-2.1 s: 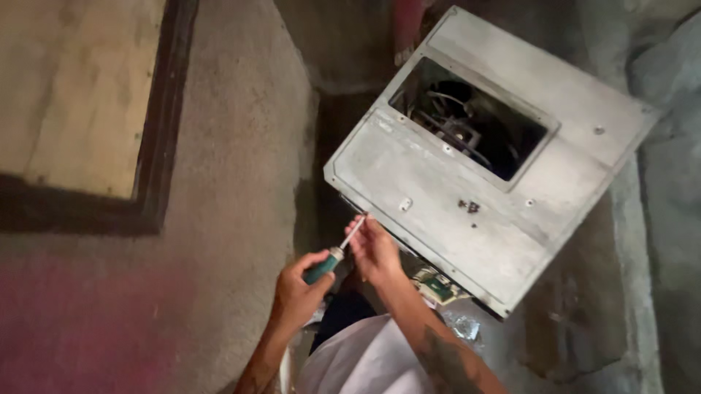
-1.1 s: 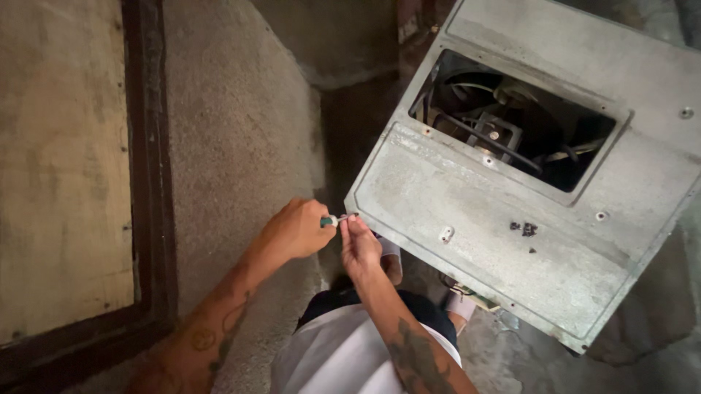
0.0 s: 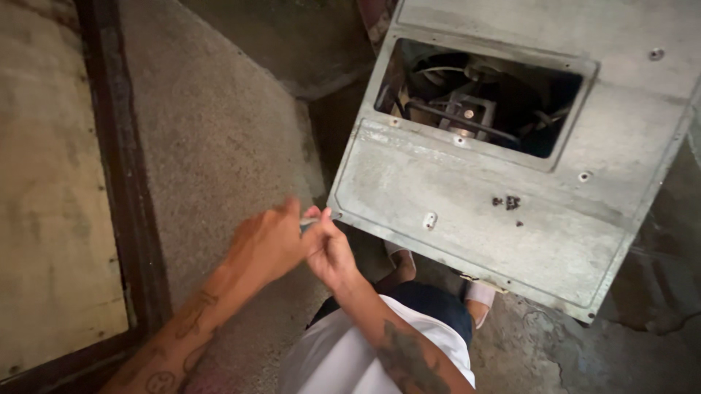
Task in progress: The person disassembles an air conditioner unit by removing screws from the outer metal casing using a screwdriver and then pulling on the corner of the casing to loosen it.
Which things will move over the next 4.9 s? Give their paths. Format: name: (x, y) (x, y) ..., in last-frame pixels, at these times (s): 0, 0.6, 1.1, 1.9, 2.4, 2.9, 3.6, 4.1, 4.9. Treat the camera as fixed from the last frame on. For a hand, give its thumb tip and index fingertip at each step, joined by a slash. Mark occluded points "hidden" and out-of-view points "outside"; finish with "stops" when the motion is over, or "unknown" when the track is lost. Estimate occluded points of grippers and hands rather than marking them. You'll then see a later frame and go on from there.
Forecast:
green-handled screwdriver: (306, 221) (321, 213) (308, 213) (320, 212) (321, 213) (320, 215) (320, 214) (354, 220) (428, 232)
small dark screw: (519, 223) (519, 223) (519, 223) (519, 223) (519, 223) (519, 223) (519, 223) (519, 223) (502, 227)
left hand: (314, 227)/(291, 222) (311, 225)/(317, 207) (308, 231)/(312, 219) (318, 221)/(305, 219) (322, 221)/(311, 214) (314, 226)/(309, 208) (324, 218)/(308, 219) (325, 221)/(318, 214) (421, 251)/(419, 237)
right hand: (331, 209)/(312, 211) (335, 210)/(316, 211) (334, 209)/(323, 212) (334, 210)/(316, 221) (339, 209)/(321, 205) (334, 208)/(316, 208) (332, 215)/(324, 214) (334, 214)/(321, 217) (498, 225)/(505, 219)

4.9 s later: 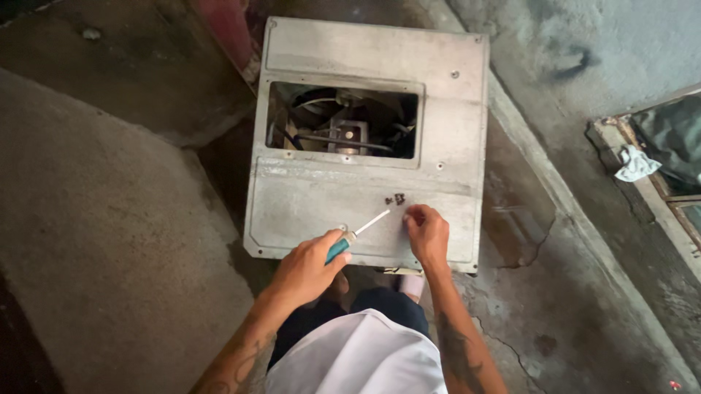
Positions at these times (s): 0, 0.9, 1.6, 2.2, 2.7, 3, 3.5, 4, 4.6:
green-handled screwdriver: (349, 238) (519, 290) (463, 305) (463, 245) (474, 56) (467, 28) (465, 25) (476, 20) (489, 15)
gray metal casing panel: (372, 147) (372, 147) (372, 147) (372, 147) (372, 147) (372, 147) (370, 142) (377, 139) (390, 134)
small dark screw: (406, 218) (570, 250) (539, 291) (501, 204) (467, 58) (461, 46) (449, 58) hidden hidden
left hand: (347, 255)/(344, 244) (525, 309)/(504, 292) (466, 319)/(453, 306) (460, 262)/(451, 249) (474, 69)/(467, 59) (466, 36)/(462, 31) (464, 28)/(458, 25) (469, 34)/(466, 33) (494, 11)/(474, 11)
right hand: (407, 217)/(411, 210) (534, 241)/(534, 209) (511, 279)/(505, 252) (482, 203)/(473, 202) (444, 82)/(439, 80) (433, 73)/(430, 72) (425, 82)/(417, 86) (438, 70)/(424, 70) (445, 62)/(437, 57)

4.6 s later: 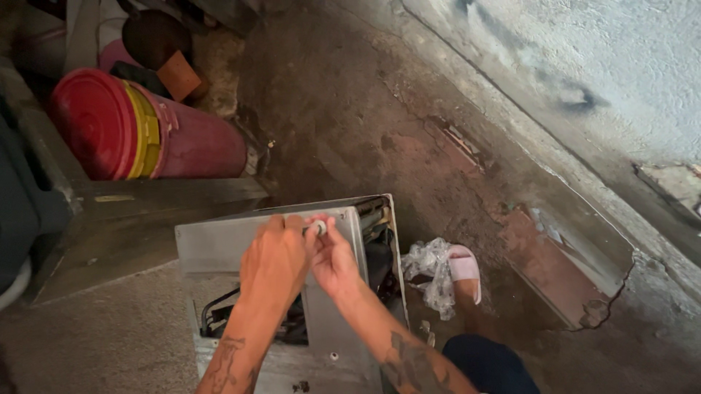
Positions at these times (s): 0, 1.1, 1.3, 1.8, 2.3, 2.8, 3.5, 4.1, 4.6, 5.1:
green-handled screwdriver: (317, 228) (288, 231) (295, 243) (314, 289) (339, 211) (357, 200) (360, 195) (356, 196) (350, 189) (346, 193)
gray metal casing panel: (285, 332) (279, 328) (269, 333) (248, 355) (283, 321) (297, 327) (288, 320) (285, 322) (296, 300) (310, 291)
left hand: (315, 231)/(297, 231) (279, 237)/(256, 227) (280, 265)/(263, 256) (334, 297)/(321, 283) (352, 218)/(336, 201) (366, 215)/(353, 196) (370, 211)/(354, 193) (367, 212)/(351, 194) (364, 200)/(347, 184) (364, 195)/(353, 188)
right hand: (334, 218)/(321, 220) (337, 214)/(334, 209) (344, 194)/(342, 194) (386, 171)/(381, 172) (381, 211)/(363, 203) (402, 223)/(382, 215) (405, 216)/(387, 207) (405, 213)/(405, 207) (411, 222)/(410, 219) (402, 228)/(399, 232)

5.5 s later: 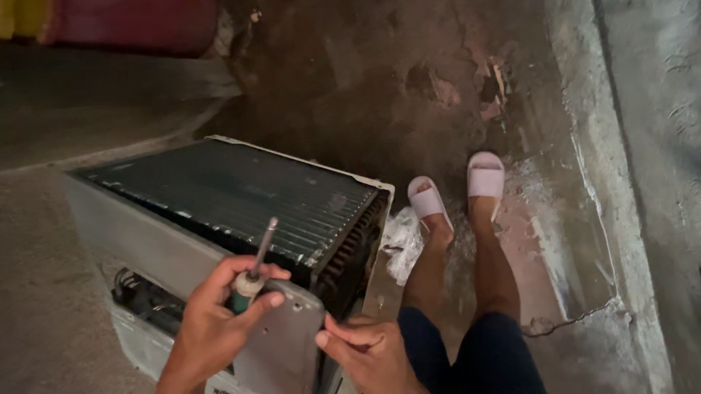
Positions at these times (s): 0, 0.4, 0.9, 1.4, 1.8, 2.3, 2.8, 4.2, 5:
green-handled screwdriver: (250, 280) (266, 281) (257, 284) (257, 277) (259, 282) (224, 315) outside outside (261, 389)
gray metal casing panel: (197, 328) (204, 342) (197, 350) (199, 350) (203, 350) (193, 361) (189, 365) (189, 365) (209, 347)
small dark screw: hidden hidden hidden hidden hidden hidden (313, 327) outside (274, 324)
left hand: (280, 294)/(270, 269) (292, 304)/(276, 272) (274, 309)/(259, 275) (268, 304)/(252, 272) (270, 307)/(253, 274) (237, 333)/(228, 301) outside outside (263, 363)/(275, 315)
right hand: (323, 338)/(323, 327) (320, 331)/(327, 277) (306, 318)/(307, 297) (322, 300)/(320, 289) (330, 288)/(328, 280) (338, 272)/(328, 250) (328, 336)/(317, 295) outside/(261, 359) (314, 301)/(317, 275)

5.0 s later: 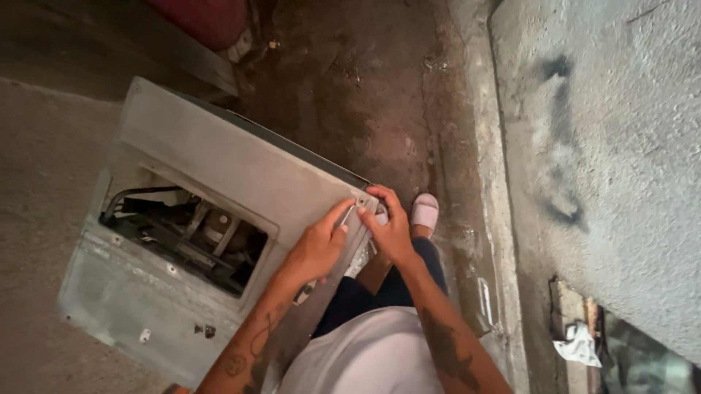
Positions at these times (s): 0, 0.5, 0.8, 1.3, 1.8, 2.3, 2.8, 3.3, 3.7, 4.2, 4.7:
green-handled screwdriver: (326, 254) (319, 250) (302, 251) (315, 236) (330, 219) (346, 215) (358, 215) (355, 215) (355, 212) (354, 211) (347, 208)
gray metal casing panel: (208, 258) (201, 254) (194, 255) (199, 258) (205, 259) (205, 257) (203, 258) stops
small dark screw: (356, 204) (357, 200) (350, 201) (354, 199) (357, 198) (373, 201) (384, 207) (384, 207) (383, 207) (388, 209) (378, 208)
left hand: (342, 229)/(351, 201) (339, 226)/(348, 200) (334, 222)/(343, 204) (343, 213)/(346, 206) (351, 220)/(336, 170) (333, 239)/(342, 229) (349, 236)/(363, 221) (334, 239)/(356, 229) (343, 233)/(344, 222) (342, 232)/(347, 223) (340, 225)/(350, 205)
right hand: (361, 212)/(369, 192) (358, 206)/(362, 191) (352, 207)/(353, 194) (351, 202)/(347, 187) (349, 200)/(349, 192) (361, 190)/(351, 190) (360, 192)/(350, 191) (359, 193)/(348, 193) (358, 193)/(347, 193) stops

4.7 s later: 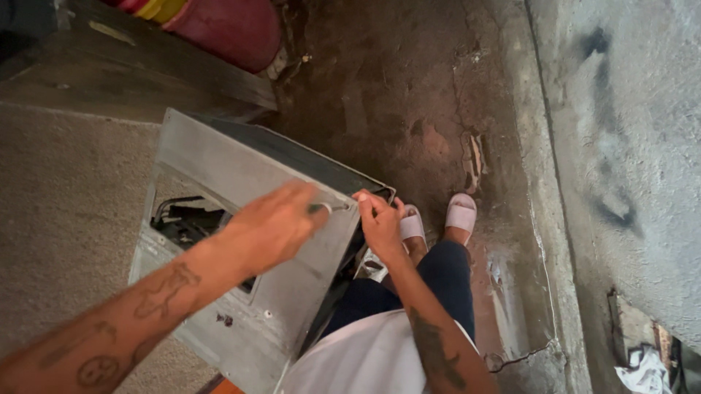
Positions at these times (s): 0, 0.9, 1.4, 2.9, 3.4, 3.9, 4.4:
green-handled screwdriver: (322, 209) (312, 228) (317, 223) (247, 373) (267, 359) (266, 371) (287, 363)
gray metal casing panel: (239, 265) (244, 271) (242, 272) (289, 255) stops
small dark screw: (346, 207) (343, 211) (344, 210) (387, 200) stops
small dark screw: hidden hidden hidden hidden (261, 343) (283, 316) (312, 282)
left hand: (315, 225)/(325, 206) (318, 220)/(318, 227) (320, 223)/(319, 233) (256, 372)/(252, 372) (271, 357)/(266, 357) (267, 367)/(263, 366) (289, 374)/(285, 349)
right hand: (362, 199)/(355, 198) (361, 203)/(354, 203) (359, 202)/(353, 203) (266, 346)/(261, 339) (267, 343)/(265, 344) (278, 338)/(271, 344) (311, 275)/(308, 267)

